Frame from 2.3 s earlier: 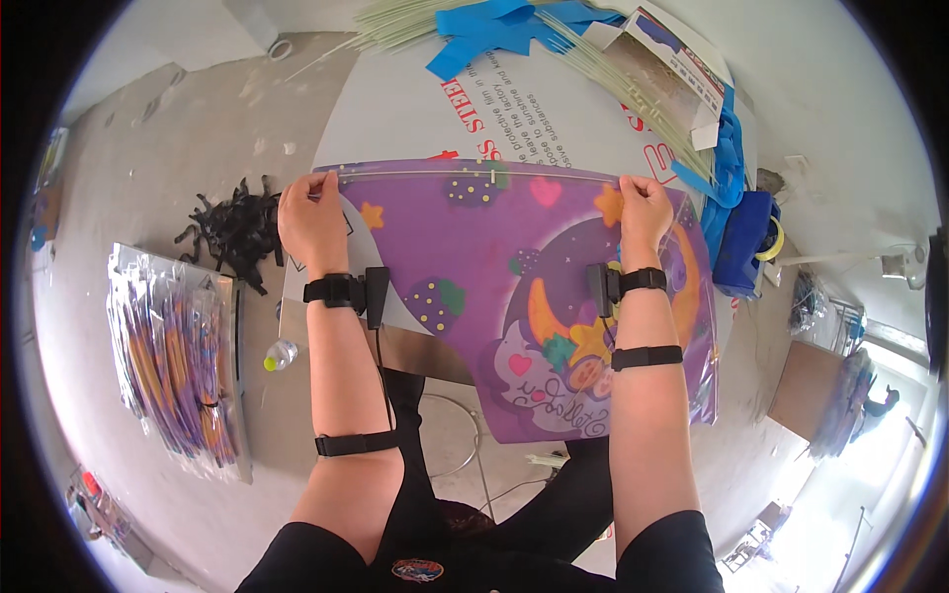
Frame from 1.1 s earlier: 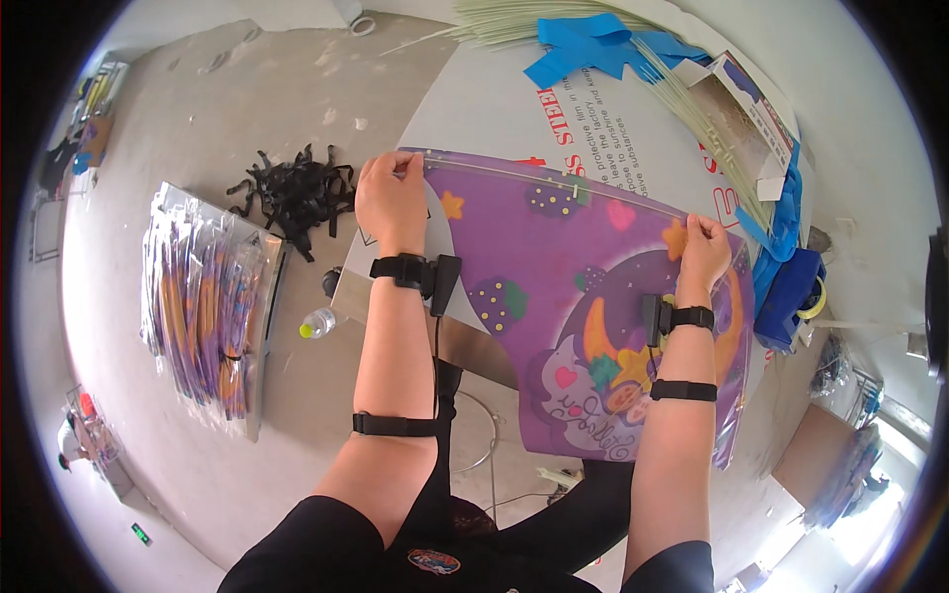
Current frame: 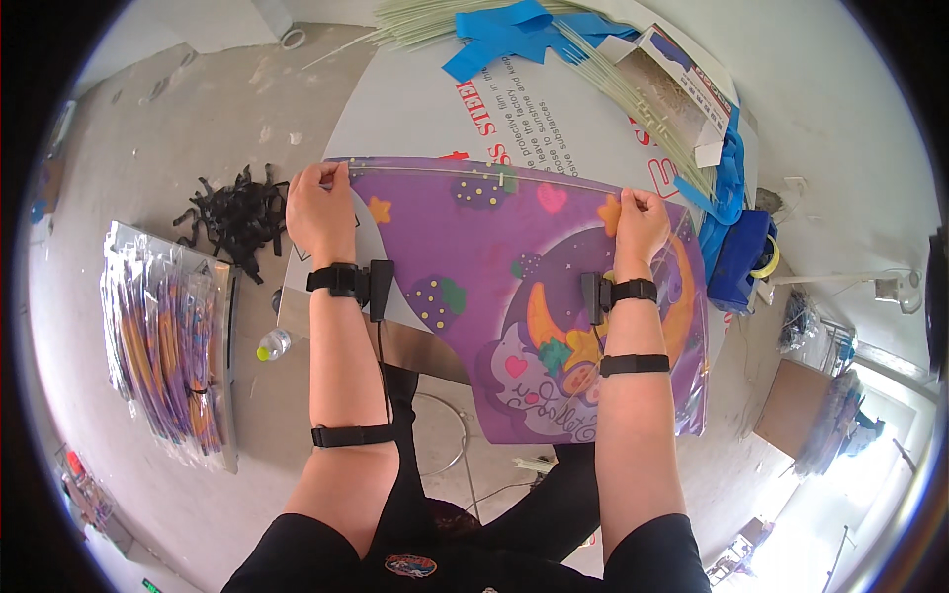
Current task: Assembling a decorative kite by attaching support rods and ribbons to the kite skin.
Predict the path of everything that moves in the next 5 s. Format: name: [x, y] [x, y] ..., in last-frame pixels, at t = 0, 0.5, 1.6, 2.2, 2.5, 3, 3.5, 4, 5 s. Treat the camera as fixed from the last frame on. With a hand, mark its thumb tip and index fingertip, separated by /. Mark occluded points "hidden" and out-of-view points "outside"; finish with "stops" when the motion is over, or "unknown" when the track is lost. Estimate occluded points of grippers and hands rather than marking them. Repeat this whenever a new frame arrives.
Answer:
piece of clear tape: hidden hidden hidden hidden hidden hidden hidden [736, 300] [697, 299]
left hand: [341, 166]/[335, 172] [340, 167]/[334, 172] [332, 170]/[322, 169] [347, 163]/[307, 156] [340, 162]/[303, 156] [324, 165]/[305, 154] [447, 190]/[452, 152] [439, 197]/[447, 159] [444, 206]/[451, 171]
right hand: [625, 191]/[628, 197] [625, 192]/[628, 197] [628, 194]/[649, 192] [617, 191]/[645, 192] [624, 193]/[644, 193] [657, 199]/[659, 200] [752, 301]/[749, 299] [745, 297]/[743, 295] [702, 297]/[699, 294]

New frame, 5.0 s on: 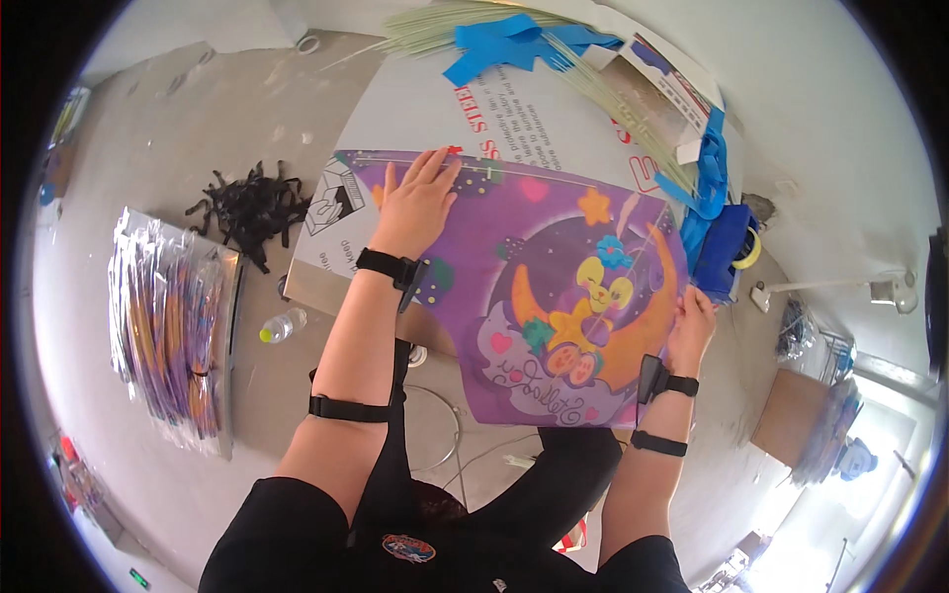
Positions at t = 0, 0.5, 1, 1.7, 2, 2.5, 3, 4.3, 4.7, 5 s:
piece of clear tape: [687, 292] [513, 181] [490, 177] [490, 178] [487, 177] [488, 177] [492, 178] hidden hidden hidden
left hand: [447, 196]/[454, 165] [446, 196]/[468, 177] [446, 196]/[467, 181] [444, 194]/[467, 179] [448, 195]/[473, 173] [451, 196]/[476, 173] [450, 193]/[466, 165] [462, 207]/[474, 171] [465, 213]/[478, 179] [465, 216]/[477, 181]
right hand: [691, 290]/[688, 288] [520, 190]/[516, 186] [492, 183]/[508, 171] [489, 188]/[508, 173] [489, 188]/[509, 172] [488, 184]/[510, 174] [492, 187]/[513, 172] [484, 217]/[491, 173] unknown

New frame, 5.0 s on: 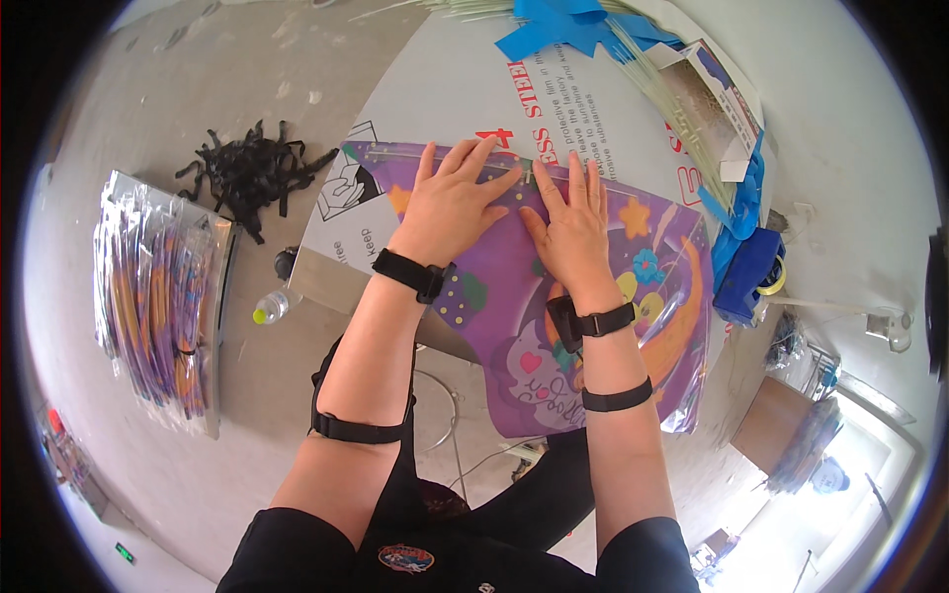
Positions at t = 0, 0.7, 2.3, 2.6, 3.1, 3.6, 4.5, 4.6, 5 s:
thin pale rod with white connector: [528, 173] [528, 173] [512, 178] stops
left hand: [497, 209]/[517, 172] [501, 205]/[516, 181] [498, 171]/[508, 158] stops

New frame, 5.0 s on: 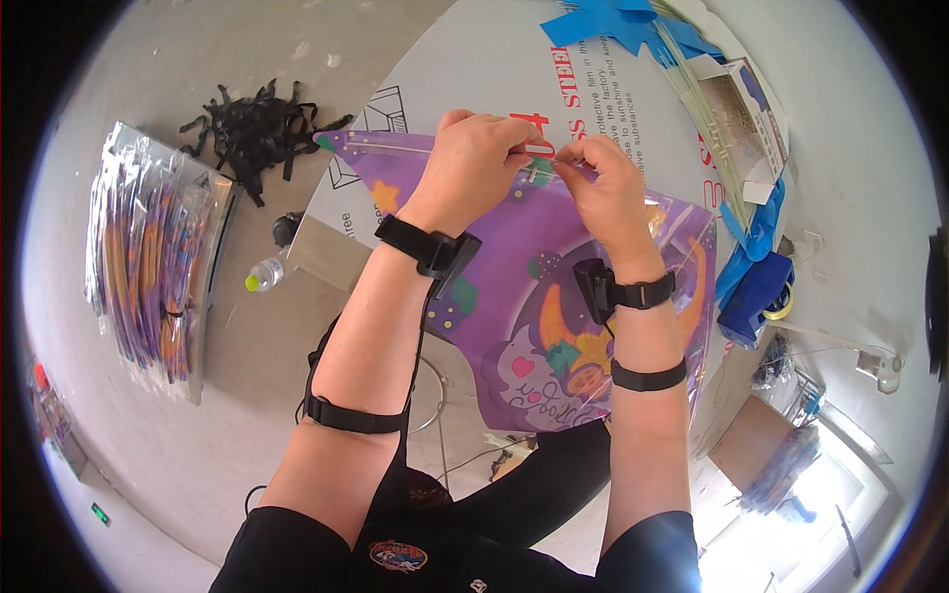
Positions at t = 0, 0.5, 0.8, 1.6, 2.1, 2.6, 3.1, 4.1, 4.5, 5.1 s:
left hand: [521, 153]/[531, 144] [532, 159]/[543, 153] [537, 161]/[542, 157] [529, 159]/[528, 157] [484, 131]/[506, 98] unknown
right hand: [562, 168]/[565, 159] [559, 167]/[564, 161] [561, 168]/[567, 160] [560, 169]/[567, 163] [585, 166]/[588, 134] [552, 196]/[562, 148] [532, 213]/[545, 159] [504, 218]/[514, 163] [502, 261]/[542, 193] [497, 281]/[509, 250]

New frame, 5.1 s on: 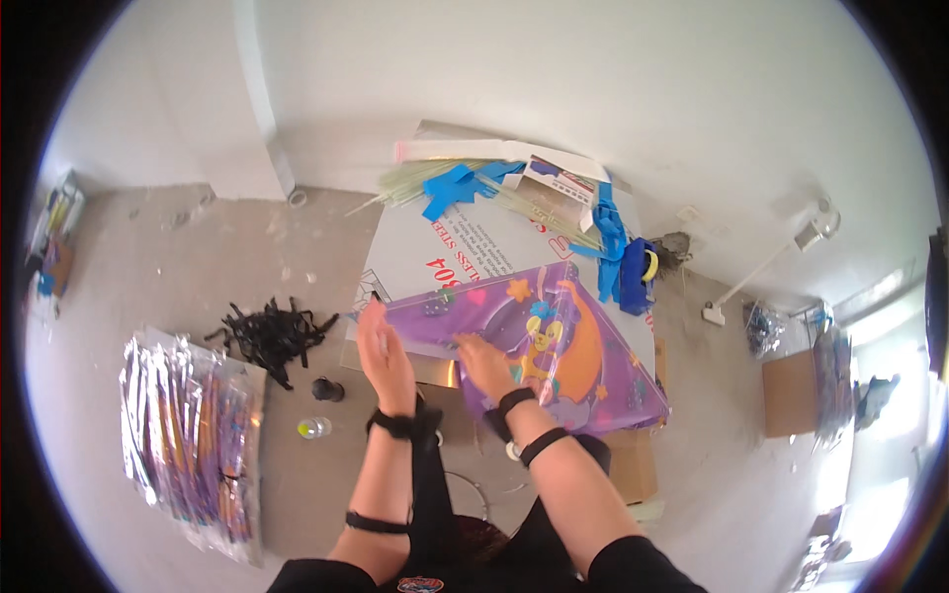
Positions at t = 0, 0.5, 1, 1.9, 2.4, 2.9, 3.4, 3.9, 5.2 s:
purple kite skin with cartoon rabbit: [540, 351] [501, 298] [568, 387] [505, 334] [486, 320] [476, 303] [472, 283] [474, 281] [464, 283]
left hand: [386, 332]/[376, 308] [440, 440]/[464, 433] [446, 443]/[514, 437] [355, 323]/[351, 322] [361, 325]/[331, 304] [406, 327]/[391, 297] [405, 306]/[389, 274] [406, 300]/[389, 268] unknown
right hand: [455, 354]/[454, 336] [663, 280]/[587, 243] [776, 517]/[784, 450] [630, 377]/[636, 368] [603, 368]/[622, 357] [564, 351]/[576, 330] [565, 333]/[577, 311] stops

